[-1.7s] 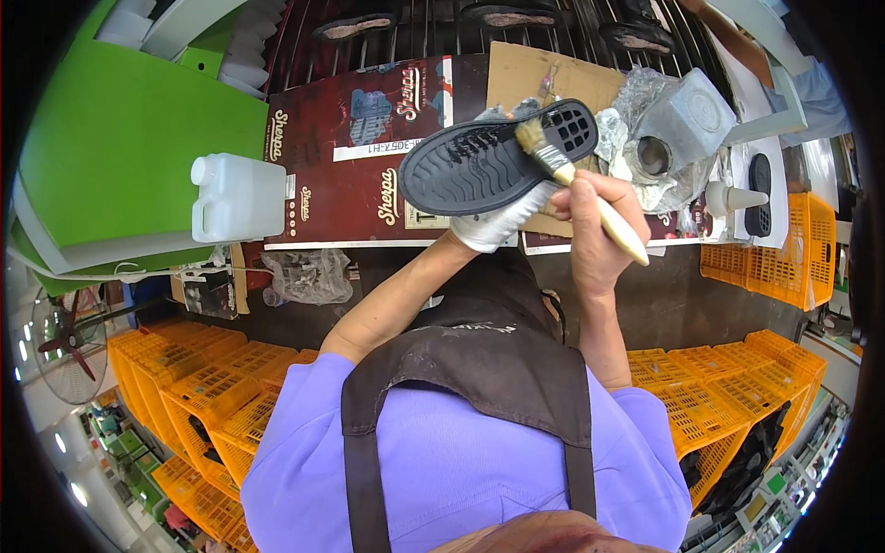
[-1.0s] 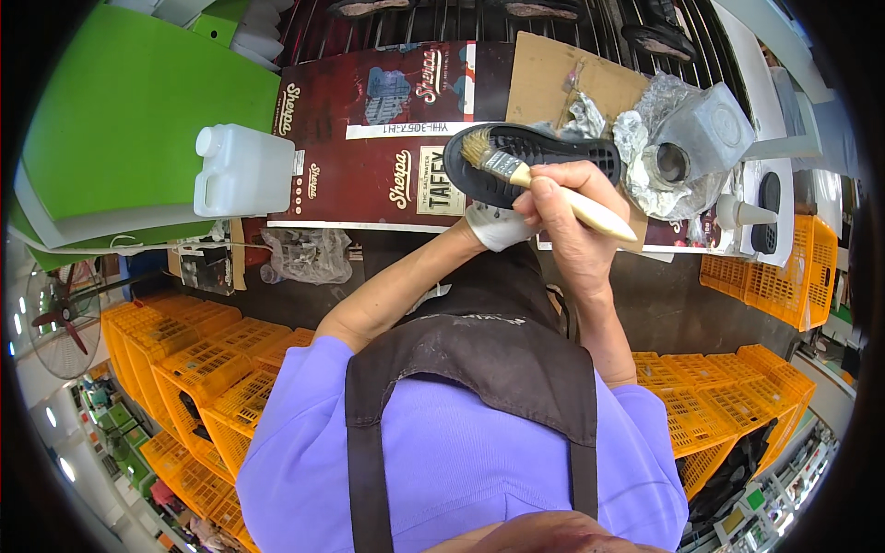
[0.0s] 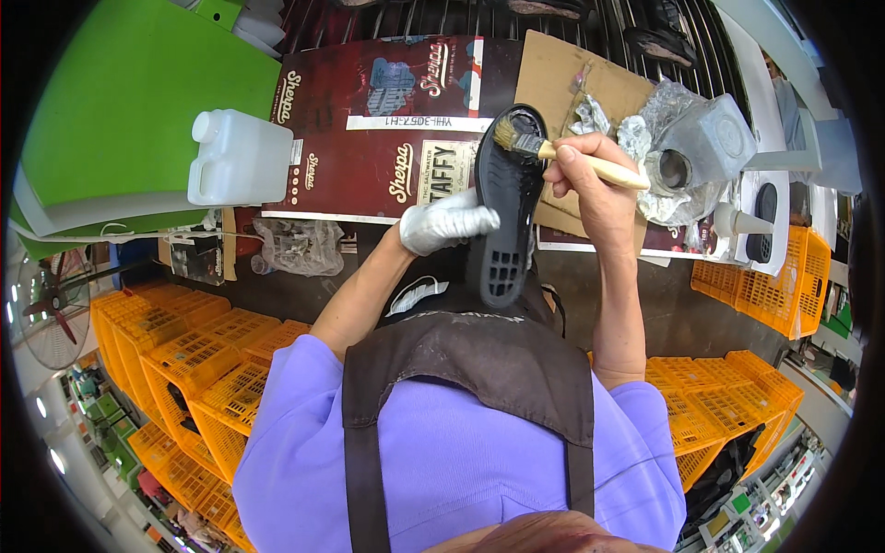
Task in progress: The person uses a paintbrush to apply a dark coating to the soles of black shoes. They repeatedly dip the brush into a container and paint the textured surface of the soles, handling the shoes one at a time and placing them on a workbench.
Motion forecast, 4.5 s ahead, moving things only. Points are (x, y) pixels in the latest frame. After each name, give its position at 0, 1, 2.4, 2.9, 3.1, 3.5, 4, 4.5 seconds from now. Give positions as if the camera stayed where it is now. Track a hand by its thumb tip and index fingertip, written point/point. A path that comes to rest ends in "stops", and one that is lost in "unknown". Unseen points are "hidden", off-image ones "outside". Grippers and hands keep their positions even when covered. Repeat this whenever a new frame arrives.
black rubber shoe sole: (506, 205) (468, 158) (489, 229) (433, 137) (445, 150) (476, 168) (474, 188) (489, 224)
wooden-handled paintbrush: (570, 158) (521, 200) (508, 220) (617, 176) (604, 196) (532, 206) (505, 198) (526, 166)
left hand: (495, 221)/(522, 210) (427, 128)/(481, 129) (481, 211)/(501, 215) (497, 173)/(496, 116) (514, 179)/(511, 152) (524, 211)/(518, 212) (533, 230)/(520, 222) (484, 285)/(525, 241)
right hand: (562, 150)/(557, 148) (511, 196)/(507, 192) (517, 236)/(508, 223) (634, 184)/(625, 169) (615, 198)/(612, 186) (522, 199)/(521, 188) (486, 197)/(482, 189) (515, 171)/(510, 166)

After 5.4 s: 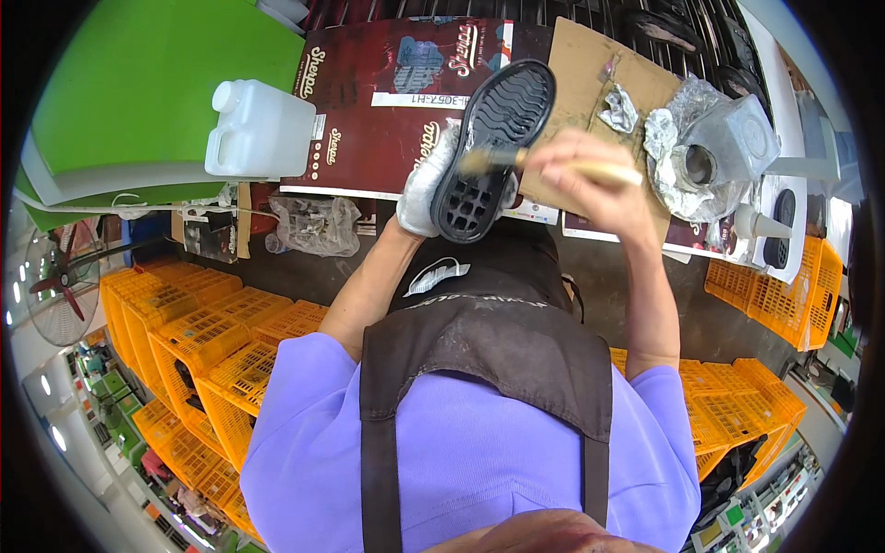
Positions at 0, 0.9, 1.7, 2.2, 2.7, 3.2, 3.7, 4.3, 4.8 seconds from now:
black rubber shoe sole: (491, 149) (497, 165) (445, 104) (466, 191) (473, 172) (480, 159) (477, 154) (482, 173) (480, 157)
wooden-handled paintbrush: (549, 165) (573, 126) (566, 169) (575, 144) (558, 197) (560, 174) (509, 218) (571, 150) (542, 181)
left hand: (441, 128)/(507, 140) (471, 153)/(513, 161) (481, 146)/(471, 98) (491, 171)/(482, 125) (477, 146)/(476, 119) (433, 133)/(498, 145) (431, 127)/(487, 128) (440, 131)/(503, 148) (456, 142)/(491, 139)
right hand: (546, 174)/(535, 165) (566, 127)/(566, 113) (548, 168)/(547, 166) (548, 126)/(555, 152) (537, 168)/(537, 204) (575, 166)/(552, 165) (508, 238)/(499, 223) (561, 157)/(552, 143) (524, 176)/(521, 175)

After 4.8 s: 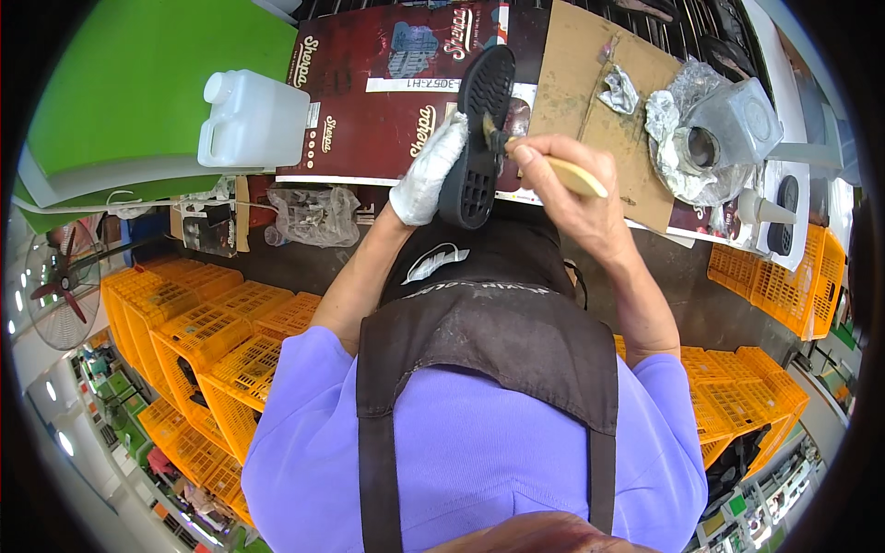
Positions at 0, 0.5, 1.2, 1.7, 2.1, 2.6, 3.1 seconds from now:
black rubber shoe sole: (477, 138) (472, 128) (516, 127) hidden hidden hidden hidden
wooden-handled paintbrush: (542, 160) (537, 130) (678, 172) (714, 191) (744, 182) (721, 154) (732, 150)
left hand: (452, 123)/(489, 120) (451, 127)/(480, 115) (477, 112)/(531, 118) unknown
right hand: (523, 155)/(520, 154) (522, 132)/(518, 129) (679, 166)/(663, 163) (729, 191)/(714, 177) (744, 176)/(737, 167) (714, 148)/(712, 149) (724, 144)/(719, 147)

